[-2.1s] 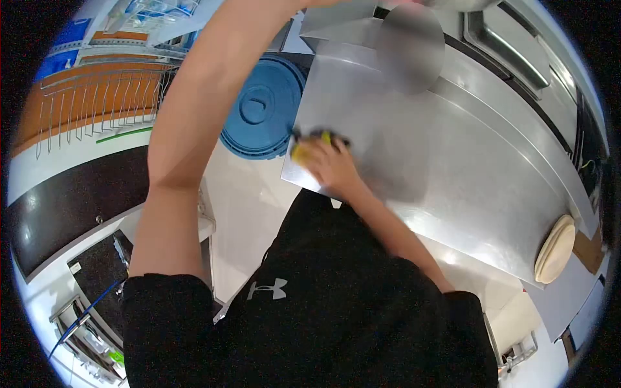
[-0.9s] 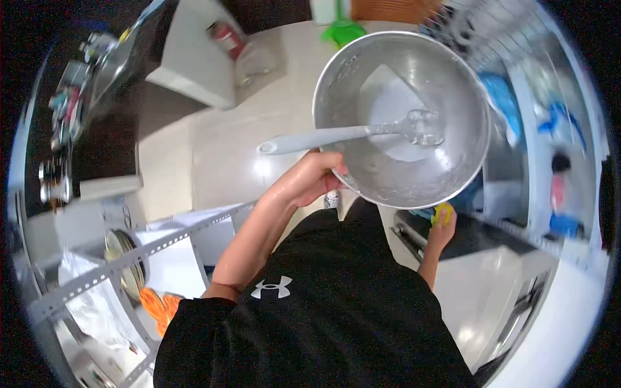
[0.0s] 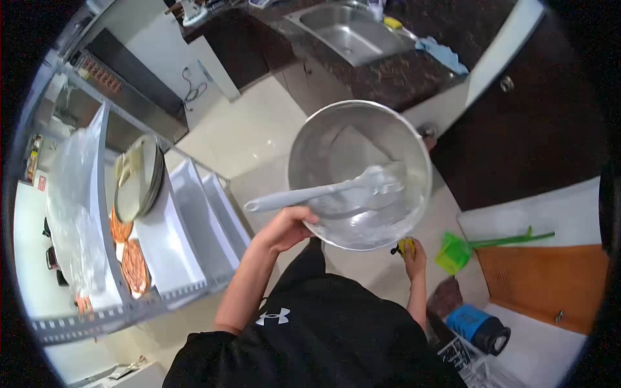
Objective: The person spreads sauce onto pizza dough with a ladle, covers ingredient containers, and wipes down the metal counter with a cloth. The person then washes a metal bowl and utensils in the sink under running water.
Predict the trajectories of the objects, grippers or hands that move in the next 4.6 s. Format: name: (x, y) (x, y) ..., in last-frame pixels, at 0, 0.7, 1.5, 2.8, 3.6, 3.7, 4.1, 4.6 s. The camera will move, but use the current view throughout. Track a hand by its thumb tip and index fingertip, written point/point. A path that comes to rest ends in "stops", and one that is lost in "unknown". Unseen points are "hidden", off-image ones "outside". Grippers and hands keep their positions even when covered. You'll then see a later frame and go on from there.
steel mixing bowl: (360, 175) (341, 31) (349, 28) stops
white spatula: (325, 192) (330, 33) (324, 6) stops
yellow and black cloth: (405, 247) (425, 216) (426, 216) (388, 84) (375, 64) (374, 63) (373, 71) (384, 107)
left hand: (314, 218)/(325, 208) (336, 50)/(340, 56) (371, 34)/(372, 39) (400, 79)/(396, 79) (374, 60)/(374, 62) (375, 62)/(375, 63) (368, 60)/(367, 60) (266, 11)/(267, 8)
right hand: (407, 246)/(408, 240) (431, 221)/(431, 219) (428, 227)/(435, 238) (403, 91)/(403, 98) (384, 67)/(386, 68) (381, 65)/(384, 67) (380, 71)/(384, 77) (390, 107)/(392, 112)

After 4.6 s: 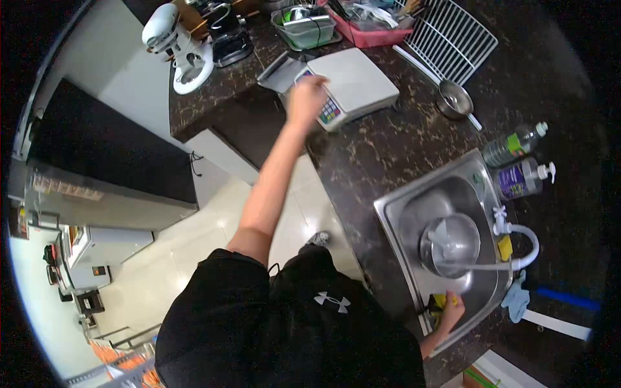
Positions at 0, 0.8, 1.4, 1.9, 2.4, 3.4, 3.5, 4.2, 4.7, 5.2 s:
yellow and black cloth: (439, 306) (433, 304) (426, 324) (452, 331) (459, 340) (459, 340) (459, 340) (459, 340) (459, 340) (456, 293)
metal dough scraper: (279, 73) (296, 109) (438, 232) hidden hidden (462, 215) stops
white faucet handle: (500, 212) (500, 212) hidden hidden (485, 204) (482, 184) (482, 184) (481, 181) (474, 167) hidden
left hand: (323, 93)/(324, 82) (277, 116)/(270, 122) (438, 212)/(434, 205) (451, 223)/(452, 220) (481, 197)/(480, 190) (457, 211)/(460, 200) (462, 203)/(467, 192) (476, 182)/(471, 173) (480, 164)/(471, 161) (434, 229)/(441, 221)
right hand: (444, 289)/(443, 290) (443, 297)/(444, 297) (432, 318)/(431, 314) (445, 330)/(461, 327) (437, 248)/(437, 237) (458, 232)/(454, 223) (454, 235)/(451, 227) (443, 228)/(434, 217) (453, 278)/(460, 266) (456, 291)/(455, 292)

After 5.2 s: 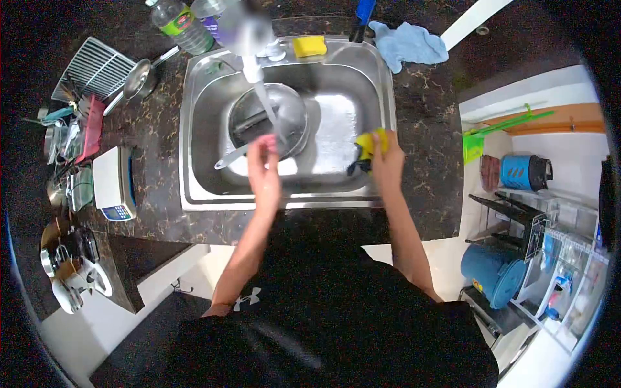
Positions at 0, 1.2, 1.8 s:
yellow and black cloth: (369, 147) (319, 141) (417, 151)
left hand: (276, 149)/(274, 136) (317, 125)/(323, 136) (266, 48)/(263, 49)
right hand: (373, 138)/(376, 138) (321, 136)/(321, 134) (431, 154)/(429, 157)

